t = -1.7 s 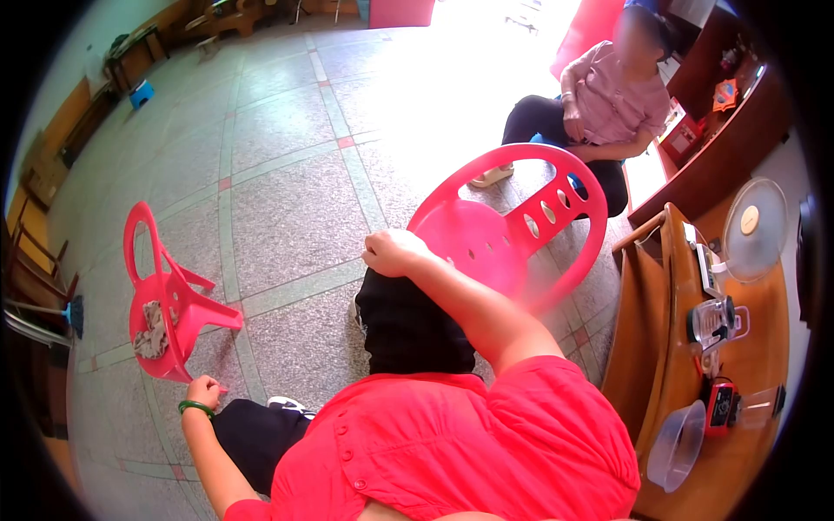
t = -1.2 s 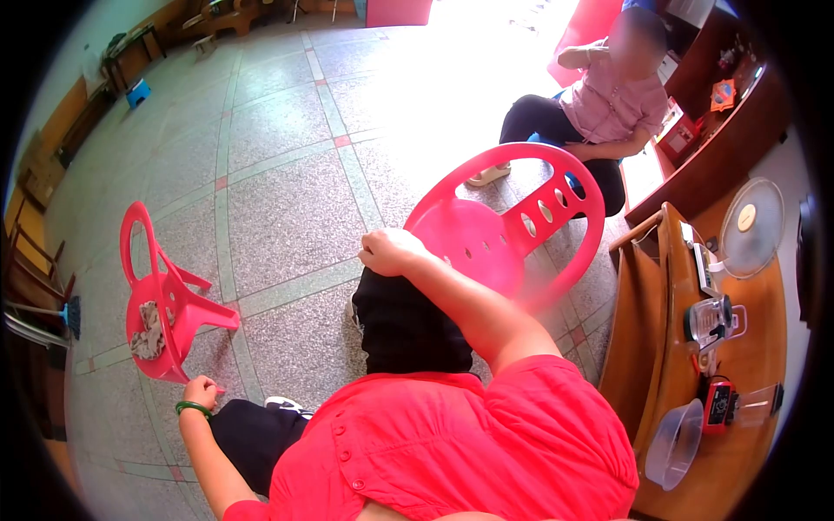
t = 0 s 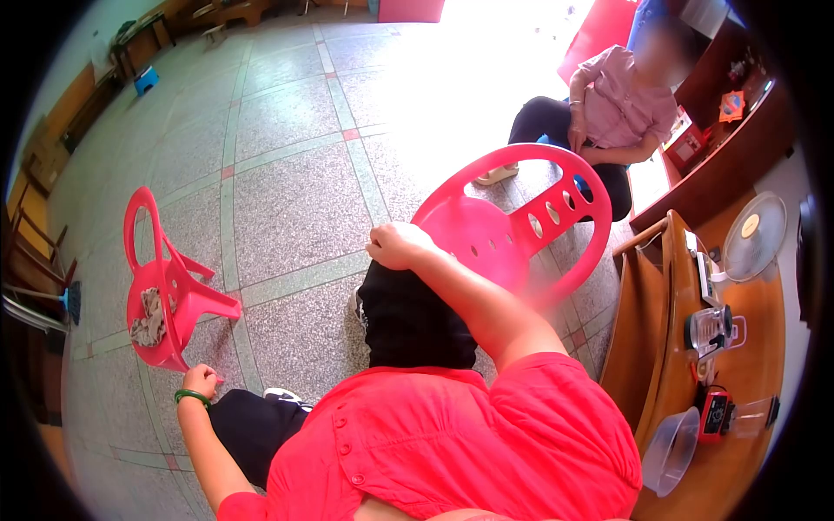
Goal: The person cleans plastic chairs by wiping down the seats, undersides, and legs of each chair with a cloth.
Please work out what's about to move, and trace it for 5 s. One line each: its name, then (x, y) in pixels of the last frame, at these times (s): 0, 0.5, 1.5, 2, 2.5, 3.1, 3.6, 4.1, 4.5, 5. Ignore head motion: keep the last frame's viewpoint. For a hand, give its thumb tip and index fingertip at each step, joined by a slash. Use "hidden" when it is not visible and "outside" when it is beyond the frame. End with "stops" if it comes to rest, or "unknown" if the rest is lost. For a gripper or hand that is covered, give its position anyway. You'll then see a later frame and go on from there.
red plastic chair: (165, 280) (165, 280) (165, 280) (165, 280) (165, 280) (165, 280) (168, 279) (186, 255) (243, 237) (298, 232)

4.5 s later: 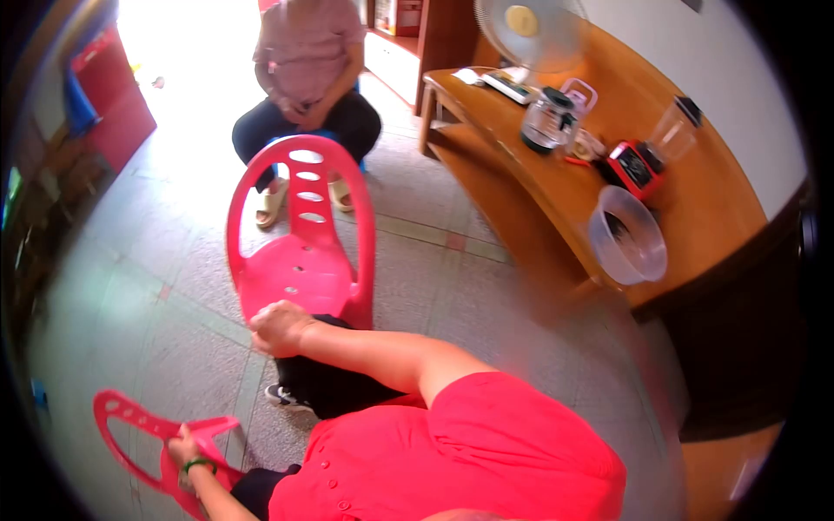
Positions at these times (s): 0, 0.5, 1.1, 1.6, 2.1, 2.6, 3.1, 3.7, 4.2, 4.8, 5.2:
red plastic chair: (176, 443) (186, 411) (184, 430) (184, 430) (173, 416) (163, 402) (166, 402) (166, 405) (166, 405) (170, 419) (176, 417)
grey-beige cloth: (186, 479) (186, 479) (186, 479) (186, 479) (186, 479) (186, 479) (186, 479) (186, 479) (186, 479) (186, 479) (186, 460)
left hand: (182, 425)/(183, 439) (211, 414)/(188, 408) (237, 508)/(235, 507) (257, 506)/(252, 499) (257, 457)/(254, 449) (256, 458)/(256, 455) (266, 461)/(263, 452) (269, 463)/(265, 455) (267, 464)/(264, 454) (230, 455)/(224, 447) (206, 446)/(188, 439)
right hand: (260, 339)/(268, 332) (258, 332)/(266, 325) (250, 351)/(256, 342) (253, 394)/(252, 385) (183, 352)/(190, 350) (148, 360)/(159, 356) (167, 377)/(168, 362) (171, 379)/(174, 371) (173, 378)/(177, 371) (165, 375)/(174, 377) (156, 361)/(161, 361)

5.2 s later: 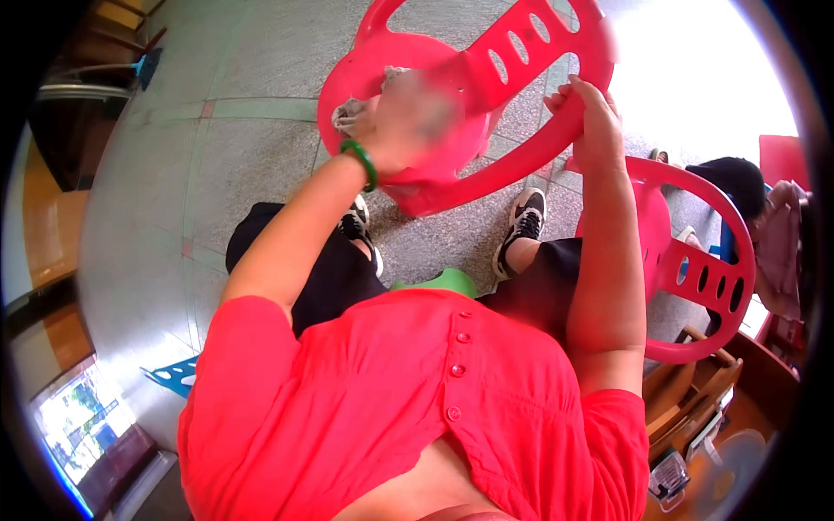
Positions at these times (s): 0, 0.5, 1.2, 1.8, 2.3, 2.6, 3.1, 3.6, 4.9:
red plastic chair: (463, 85) (470, 71) (471, 69) (466, 85) (518, 83) stops
grey-beige cloth: (391, 104) (414, 114) (393, 76) (424, 128) (393, 145) stops
left hand: (425, 135)/(429, 104) (457, 137)/(461, 111) (451, 61)/(447, 42) (435, 169)/(461, 162) (396, 186)/(421, 177) (399, 186)/(424, 178) (400, 188)/(423, 177) stops
right hand: (573, 82)/(571, 87) (569, 78)/(571, 88) (564, 77)/(568, 83) (566, 74)/(562, 85) (559, 77)/(565, 74) stops

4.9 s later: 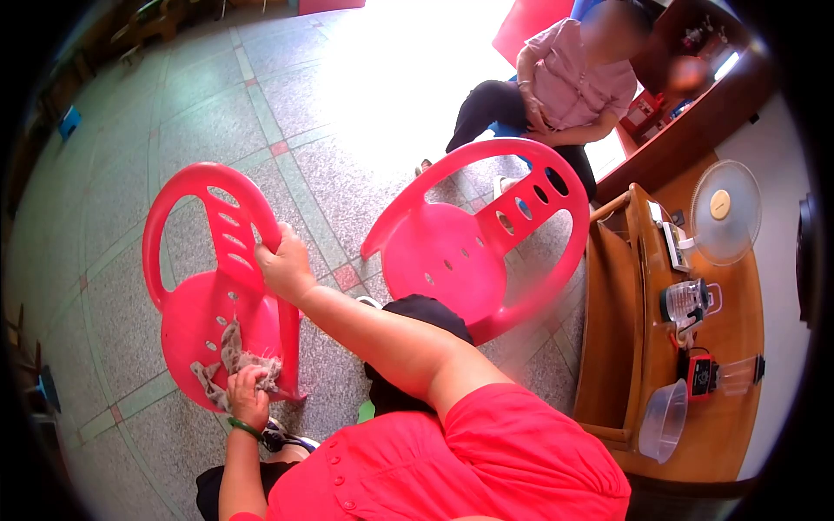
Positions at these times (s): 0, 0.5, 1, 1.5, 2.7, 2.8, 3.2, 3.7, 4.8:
red plastic chair: (231, 283) (220, 308) (215, 306) (213, 304) (229, 272) stops
grey-beige cloth: (236, 363) (230, 373) (198, 331) (186, 396) (176, 346) stops
left hand: (260, 393)/(263, 375) (255, 383)/(261, 365) (215, 318)/(218, 300) (163, 375)/(161, 371) (180, 360)/(168, 354) stops
right hand: (260, 243)/(266, 234) (265, 247)/(270, 252) (261, 240)/(265, 243) (261, 236)/(266, 237) (259, 236)/(268, 226) stops

